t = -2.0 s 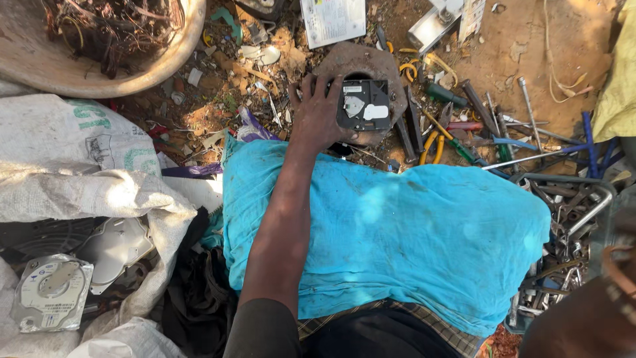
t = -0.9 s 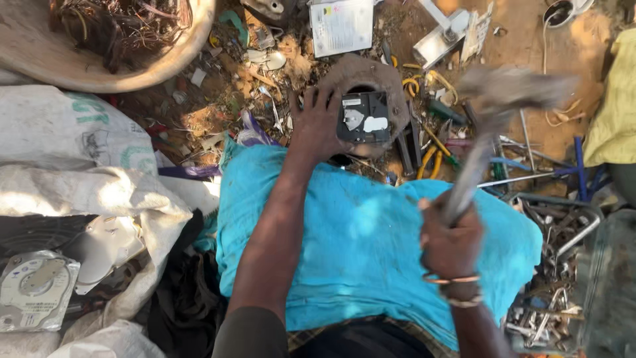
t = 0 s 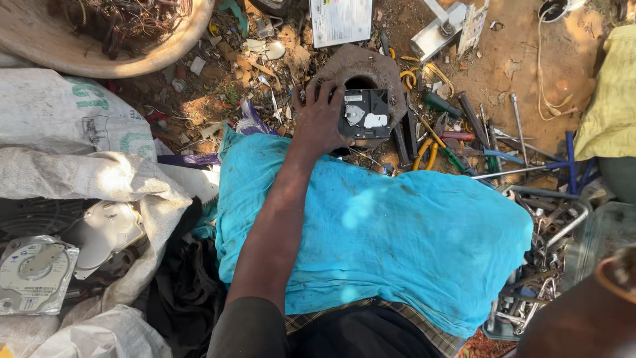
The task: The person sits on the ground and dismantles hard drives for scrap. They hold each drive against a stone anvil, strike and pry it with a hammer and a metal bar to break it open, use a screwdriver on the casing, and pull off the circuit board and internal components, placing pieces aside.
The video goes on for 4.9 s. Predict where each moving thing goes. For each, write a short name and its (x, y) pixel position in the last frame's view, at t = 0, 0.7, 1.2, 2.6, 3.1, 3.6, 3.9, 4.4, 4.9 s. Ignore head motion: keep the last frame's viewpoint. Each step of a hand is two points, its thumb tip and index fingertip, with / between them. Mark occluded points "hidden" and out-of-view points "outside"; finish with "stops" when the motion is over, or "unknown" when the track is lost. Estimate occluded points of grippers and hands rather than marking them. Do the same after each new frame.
black hard drive chassis: (364, 113) (366, 107) (366, 113) (337, 106) (368, 92) stops
steel hammer: (476, 200) (401, 198) (385, 206) (381, 209) stops
green-handled screwdriver with yellow shaft: (444, 147) (444, 147) (444, 147) (450, 140) (477, 105) (453, 93) (448, 92) (445, 85) (449, 81)
left hand: (351, 145)/(342, 88) (363, 144)/(355, 98) (328, 109)/(352, 114) (330, 114)/(323, 87) (384, 74)/(380, 52) (380, 80)/(373, 49) (384, 81)/(378, 47) unknown
right hand: (618, 194)/(630, 199) (382, 214)/(385, 214) (376, 218)/(373, 209) (463, 159)/(465, 153) (487, 124)/(501, 112) (469, 111)/(484, 101) (463, 110)/(477, 99) (453, 107)/(466, 95) (467, 89)/(475, 81)

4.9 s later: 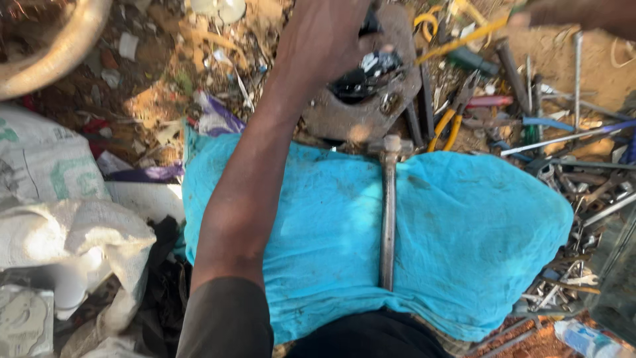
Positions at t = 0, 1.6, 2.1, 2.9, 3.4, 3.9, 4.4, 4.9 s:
black hard drive chassis: (366, 66) (370, 53) (365, 52) (365, 60) (361, 64) (363, 64) (365, 60) (365, 59)
green-handled screwdriver with yellow shaft: (487, 32) (489, 72) (438, 101) (466, 81) (459, 99) (451, 110) (456, 121) (466, 117)
left hand: (386, 48)/outside outside (374, 3)/outside (379, 7)/outside (375, 12)/(350, 4) (374, 15)/(349, 2) (378, 13)/outside (381, 11)/outside
right hand: (511, 36)/(524, 20) (512, 73)/(515, 79) (449, 111)/(445, 111) (474, 92)/(478, 81) (464, 113)/(459, 109) (464, 124)/(459, 121) (462, 143)/(458, 127) (479, 134)/(477, 130)

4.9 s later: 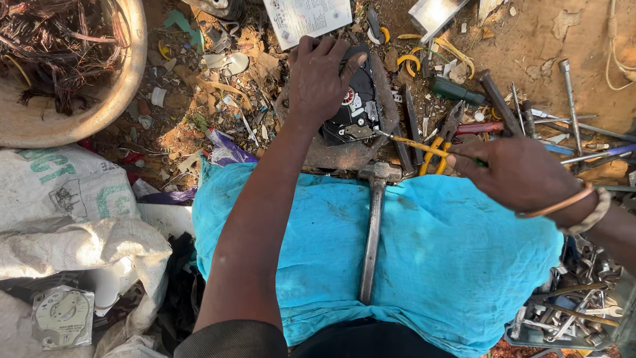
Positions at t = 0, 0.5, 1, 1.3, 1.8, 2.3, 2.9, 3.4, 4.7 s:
green-handled screwdriver with yellow shaft: (437, 151) (435, 141) (406, 155) (459, 142) (449, 152) (435, 134) (435, 132) (433, 131) (428, 126)
curved metal magnet bracket: (359, 131) (359, 131) (359, 131) (359, 131) (330, 141) (304, 149) (307, 192) hidden (329, 155)
left hand: (363, 59)/(345, 47) (366, 64)/(348, 54) (365, 64)/(349, 44) (363, 63)/(347, 49) (360, 93)/(348, 80) (302, 144)/(285, 137) (290, 182)/(288, 181) (63, 314)/(48, 315) (315, 148)/(305, 142)
right hand: (457, 164)/(460, 159) (459, 146)/(458, 141) (408, 163)/(416, 161) (463, 160)/(469, 154) (464, 140)/(471, 135) (439, 144)/(445, 139) (445, 142)/(447, 141) (441, 142)/(445, 140) (432, 137)/(432, 137)

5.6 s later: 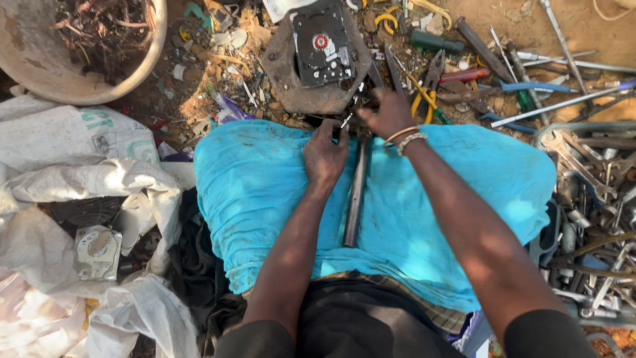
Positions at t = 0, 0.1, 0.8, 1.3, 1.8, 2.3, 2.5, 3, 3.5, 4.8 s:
black hard drive chassis: (323, 47) (323, 47) (323, 47) (323, 47) (323, 47) (323, 47) (323, 47) (329, 49) (334, 59) (355, 155)
curved metal magnet bracket: (346, 121) (341, 121) (347, 119) (346, 122) (234, 162) hidden hidden hidden hidden hidden
small shiny magnet piece: (360, 89) (359, 91) (364, 116) (366, 120) hidden hidden hidden hidden hidden hidden
left hand: (345, 127)/(337, 126) (342, 128)/(333, 127) (348, 121)/(344, 120) (334, 115)/(337, 116) (221, 170)/(224, 170) (122, 228)/(84, 233) (194, 165)/(176, 155) (317, 63)/(300, 38) (319, 64)/(302, 37) (320, 155)/(330, 141)
right hand: (361, 109)/(374, 95) (351, 106)/(367, 91) (364, 128)/(362, 125) (378, 126)/(373, 122) (367, 96)/(369, 98) (383, 97)/(386, 91) (389, 94)/(390, 91) (377, 87)/(383, 82) (363, 106)/(369, 91) (418, 146)/(388, 135)

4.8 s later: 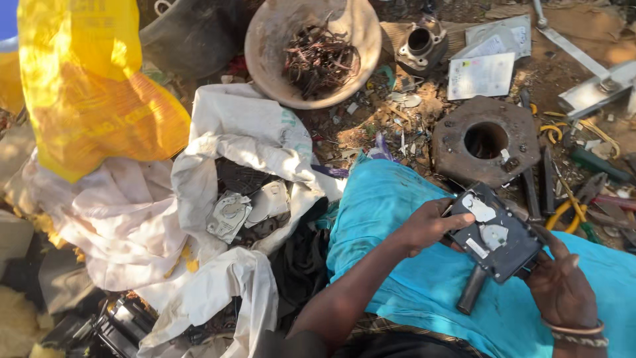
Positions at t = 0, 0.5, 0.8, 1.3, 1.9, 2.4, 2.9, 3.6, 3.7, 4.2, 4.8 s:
yellow woven sack: (94, 89) (94, 89) (94, 89) (77, 98) (82, 82) (100, 73) (71, 97) hidden hidden hidden hidden
left hand: (469, 216)/(470, 209) (238, 64)/(243, 52) (183, 83)/(169, 78) (182, 100)/(173, 96) (197, 100)/(190, 94) (194, 97)/(169, 88) (60, 150)/(35, 170) (79, 220)/(64, 234) (98, 207)/(84, 219) (288, 59)/(277, 51) (472, 78)/(452, 61)
right hand: (570, 249)/(528, 227) (511, 253)/(482, 233) (537, 259)/(507, 241) (535, 250)/(510, 236) (600, 254)/(605, 246) (608, 254)/(622, 252) (610, 272)/(622, 272) outside outside outside/(626, 228) (612, 225)/(588, 215)

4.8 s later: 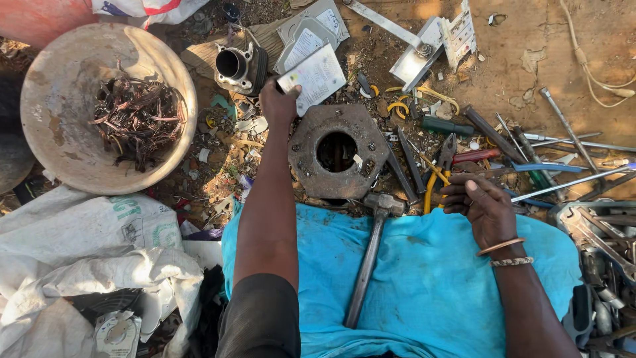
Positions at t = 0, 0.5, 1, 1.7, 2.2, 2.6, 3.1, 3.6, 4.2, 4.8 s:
hard drive with white label and green circuit board: (312, 80) (329, 147) (333, 145) (339, 154) (339, 145) (336, 148) (337, 147) (339, 145) (352, 140) (318, 131)
flat steel chisel: (410, 161) (410, 161) (410, 161) (412, 161) (412, 158) (427, 162) (428, 160) (449, 166) stops
left hand: (304, 82)/(279, 69) (324, 186)/(325, 168) (333, 169)/(302, 141) (361, 209)/(343, 154) (347, 207)/(373, 167) (340, 180)/(367, 170) (323, 177)/(358, 175) (310, 165)/(361, 176) (358, 146)/(340, 88) (301, 127)/(292, 121)
right hand: (472, 185)/(454, 178) (476, 185)/(460, 178) (470, 190)/(463, 182) (423, 191)/(439, 179) (424, 179)/(431, 177) (447, 163)/(444, 159) (436, 171)/(449, 158) (454, 165)/(471, 154) (460, 162)/(479, 150) (454, 165)/(485, 147)

